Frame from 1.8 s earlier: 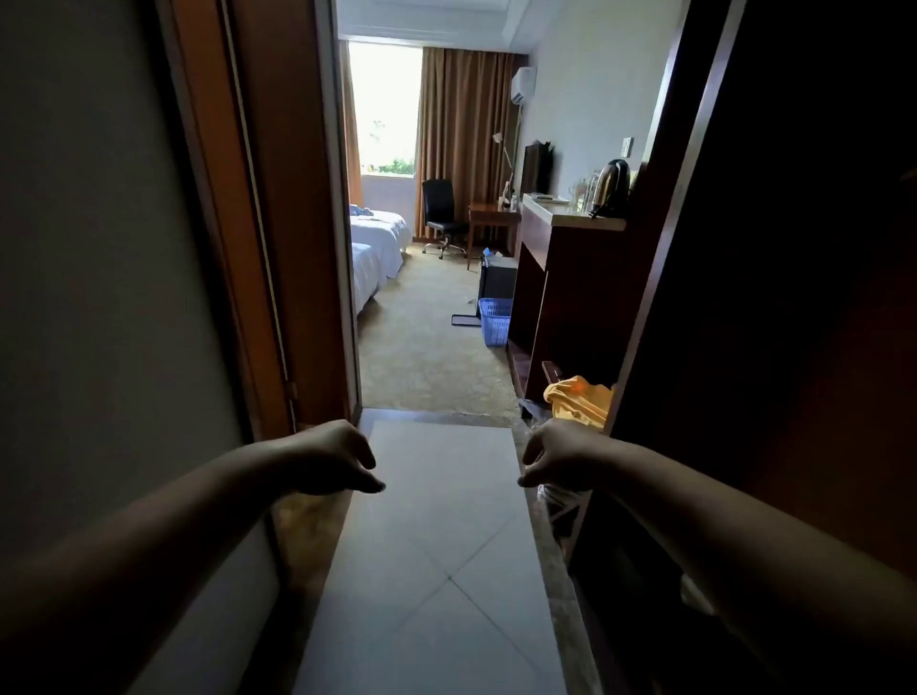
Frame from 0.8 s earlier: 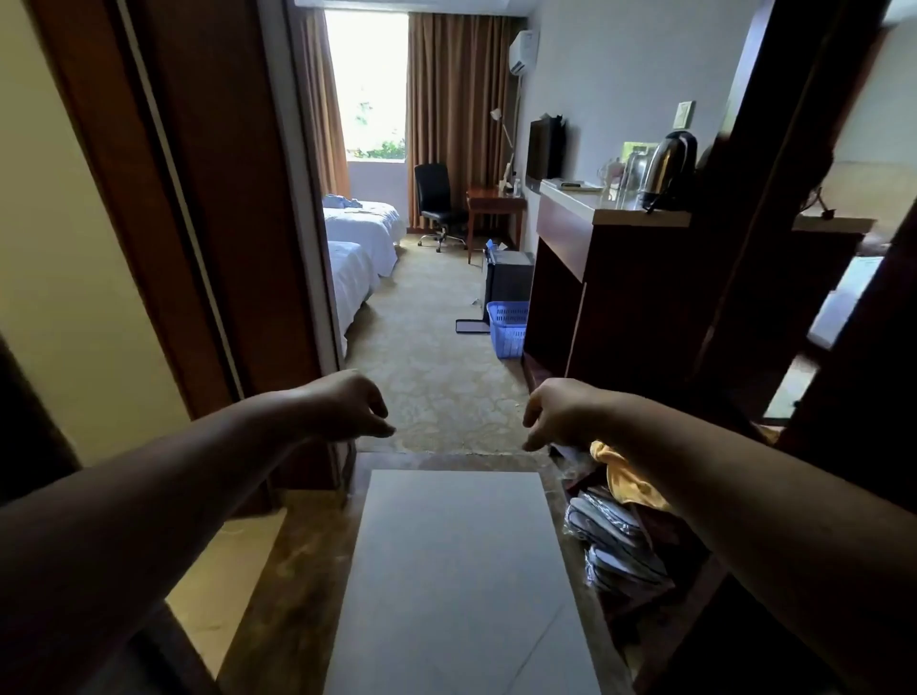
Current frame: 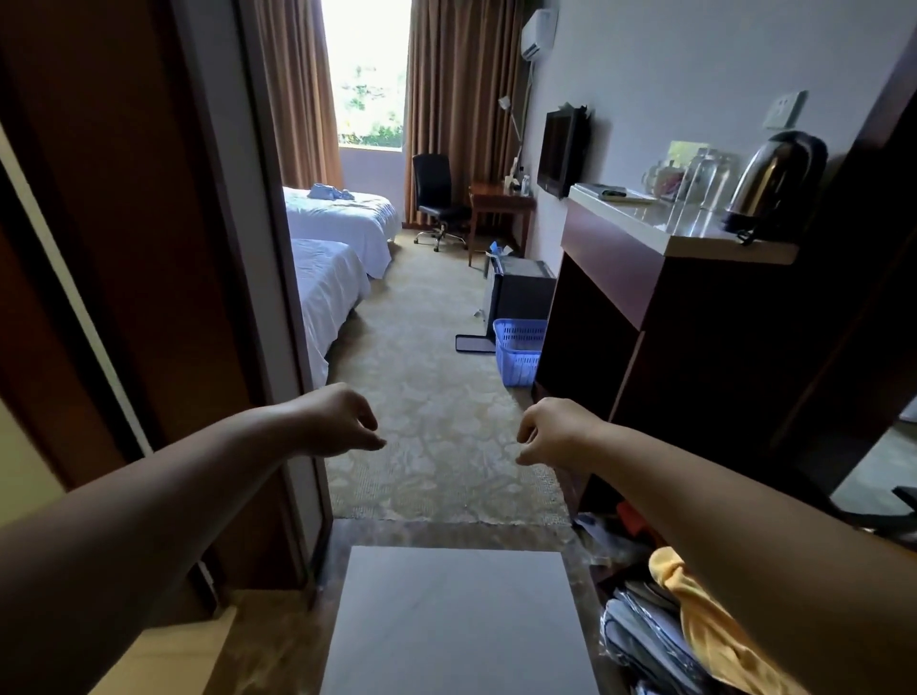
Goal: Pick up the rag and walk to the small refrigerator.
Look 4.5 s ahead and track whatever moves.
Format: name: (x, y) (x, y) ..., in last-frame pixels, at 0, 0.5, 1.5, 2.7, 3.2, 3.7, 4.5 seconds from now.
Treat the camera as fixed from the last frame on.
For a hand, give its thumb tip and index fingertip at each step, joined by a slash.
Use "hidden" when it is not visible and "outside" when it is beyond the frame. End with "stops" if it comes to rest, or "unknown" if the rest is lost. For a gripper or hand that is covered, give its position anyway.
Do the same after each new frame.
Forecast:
left hand: (387, 440)/(376, 429) (360, 333)/(352, 328) (436, 248)/(432, 245) (527, 207)/(529, 206) (590, 185)/(593, 183) (595, 191)/(610, 191) (603, 183)/(610, 184)
right hand: (511, 459)/(518, 443) (445, 352)/(453, 344) (487, 260)/(492, 260) (533, 208)/(538, 209) (588, 181)/(593, 182) (597, 191)/(607, 193) (608, 185)/(607, 184)

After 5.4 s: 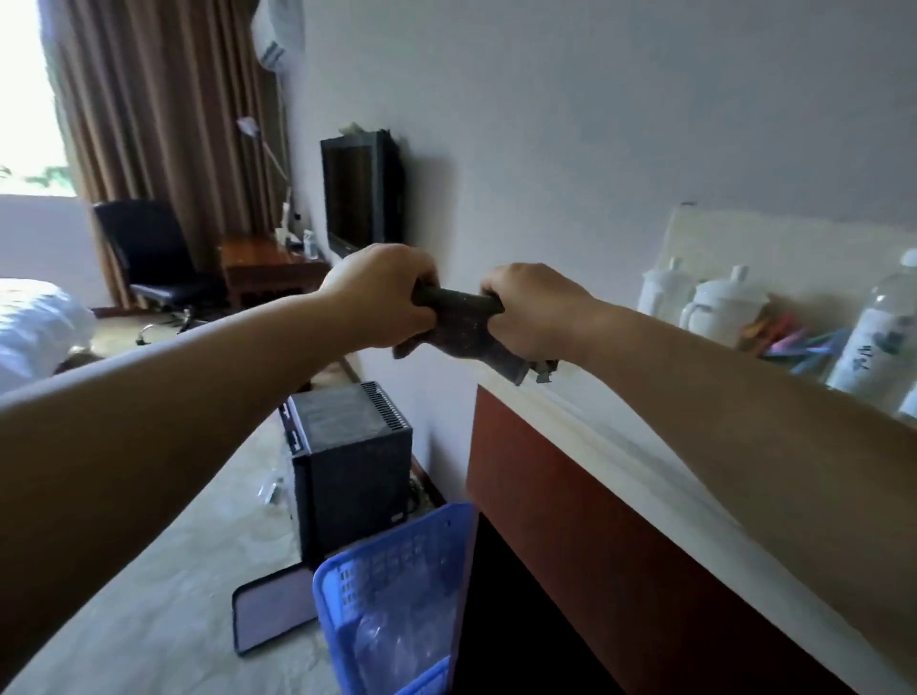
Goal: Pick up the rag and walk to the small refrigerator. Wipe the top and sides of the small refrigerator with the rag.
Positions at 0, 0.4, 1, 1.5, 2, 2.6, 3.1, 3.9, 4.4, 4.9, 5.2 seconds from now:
gray-green cleaning rag: (464, 327) (274, 430) outside outside outside outside outside (173, 317) (229, 325) (237, 318) (236, 344)
left hand: (422, 311)/(431, 304) (231, 416)/(233, 406) outside outside outside outside outside (162, 310)/(170, 312) (225, 315)/(234, 317) (237, 308)/(243, 311) (238, 333)/(245, 338)
right hand: (504, 320)/(488, 319) (312, 406)/(295, 407) outside outside outside outside (12, 320)/(0, 321) (192, 313)/(187, 313) (239, 325)/(236, 323) (240, 315)/(253, 318) (240, 338)/(254, 346)

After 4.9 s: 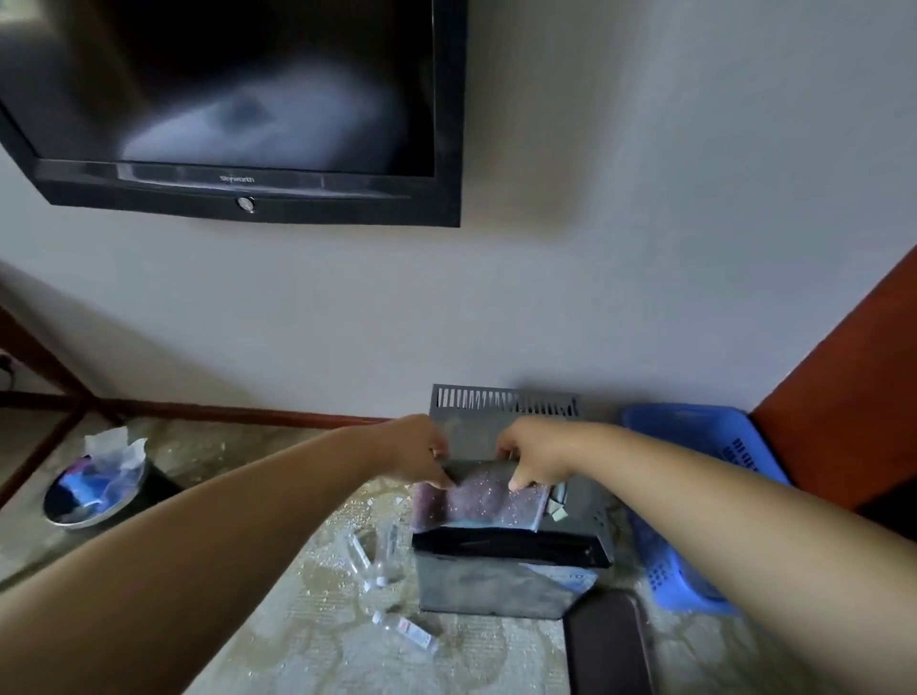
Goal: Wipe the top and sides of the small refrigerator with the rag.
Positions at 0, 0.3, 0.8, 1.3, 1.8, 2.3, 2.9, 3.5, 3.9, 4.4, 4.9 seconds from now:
gray-green cleaning rag: (480, 497) (485, 537) (465, 547) (457, 511) (454, 516) (453, 485) (450, 420) (456, 426) (475, 494) (492, 469) (498, 406)
left hand: (454, 482)/(443, 474) (456, 521)/(449, 513) (445, 543)/(440, 534) (443, 493)/(436, 486) (439, 526)/(433, 522) (437, 487)/(436, 483) (435, 413)/(436, 413) (440, 423)/(444, 411) (459, 496)/(468, 487) (478, 469)/(481, 463) (479, 404)/(480, 405)
right hand: (508, 486)/(496, 462) (510, 521)/(505, 501) (479, 543)/(478, 533) (472, 499)/(473, 493) (472, 542)/(473, 522) (474, 499)/(466, 485) (463, 418)/(456, 409) (470, 426)/(461, 417) (493, 509)/(490, 499) (519, 490)/(504, 467) (516, 403)/(504, 391)

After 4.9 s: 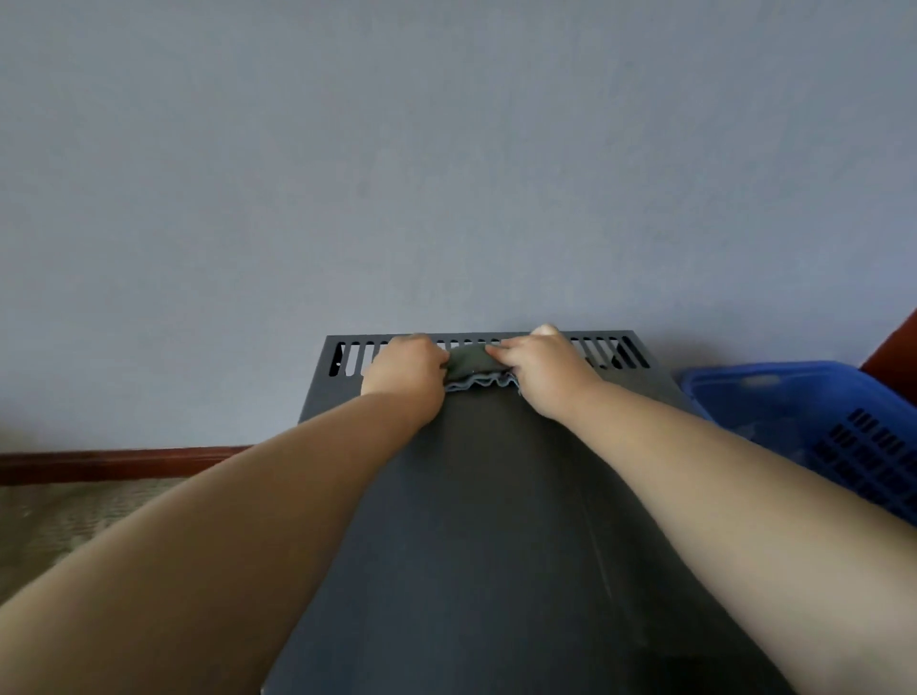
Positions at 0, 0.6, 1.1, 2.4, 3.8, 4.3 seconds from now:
gray-green cleaning rag: (474, 367) (493, 419) (572, 662) (568, 359) (774, 661) (642, 404)
left hand: (430, 363)/(432, 369) (452, 413)/(447, 419) outside/(521, 675) (516, 360)/(527, 367) outside (606, 396)/(601, 403)
right hand: (511, 356)/(483, 335) (533, 402)/(508, 380) outside/(600, 635) (594, 347)/(579, 337) outside/(816, 659) (700, 401)/(658, 376)

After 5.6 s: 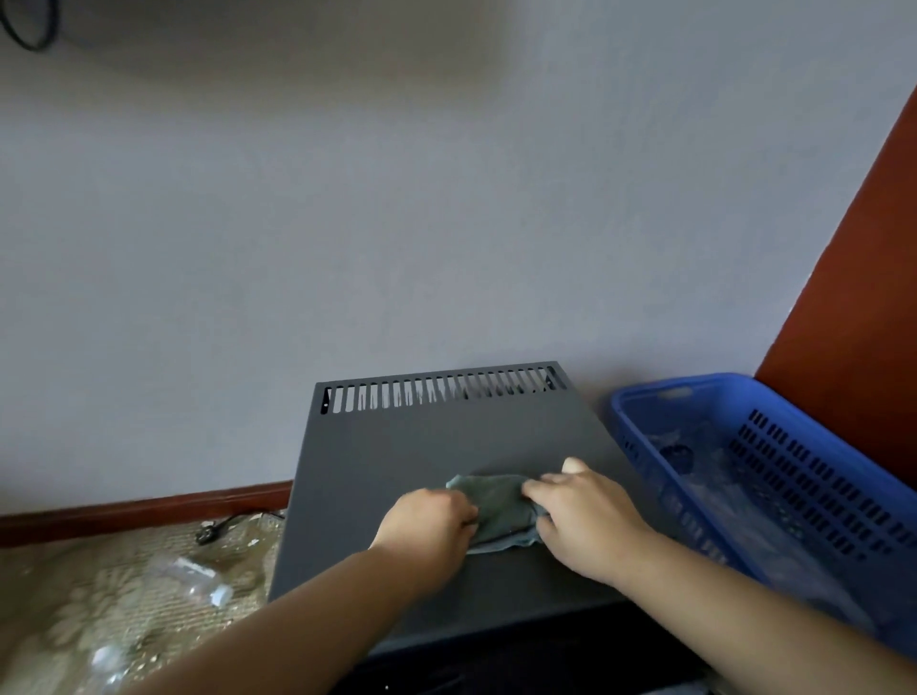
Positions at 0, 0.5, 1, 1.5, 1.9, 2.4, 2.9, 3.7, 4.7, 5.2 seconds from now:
gray-green cleaning rag: (497, 510) (388, 447) (330, 390) (570, 367) (495, 368) (246, 469) (457, 435) (248, 585) (255, 680) (653, 586)
left hand: (473, 517)/(467, 519) (369, 472)/(308, 440) (365, 473)/(305, 441) (372, 470)/(311, 439) (376, 471)/(310, 424) (239, 448)/(224, 429) (301, 451)/(290, 437) (268, 473)/(294, 498) (336, 530)/(362, 535) (354, 589)/(383, 499)
right hand: (532, 505)/(525, 496) (399, 446)/(388, 417) (338, 389)/(342, 374) (587, 398)/(598, 393) (497, 376)/(501, 381) (261, 492)/(265, 476) (470, 416)/(469, 400) outside/(279, 663) outside/(275, 681) (705, 672)/(702, 611)

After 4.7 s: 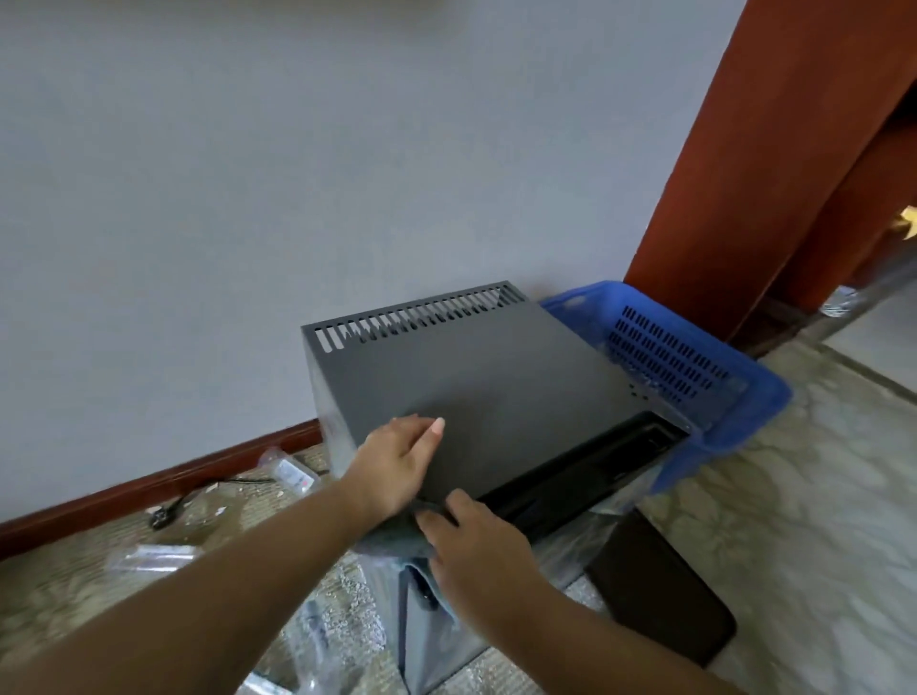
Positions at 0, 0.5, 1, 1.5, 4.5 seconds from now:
gray-green cleaning rag: (408, 542) (627, 418) (668, 482) (598, 520) hidden
left hand: (442, 419)/(446, 426) (480, 450)/(442, 400) (489, 433)/(438, 391) (468, 472)/(450, 460) unknown
right hand: (425, 565)/(418, 540) (666, 455)/(659, 422) (665, 470)/(674, 447) (594, 525)/(627, 491) unknown

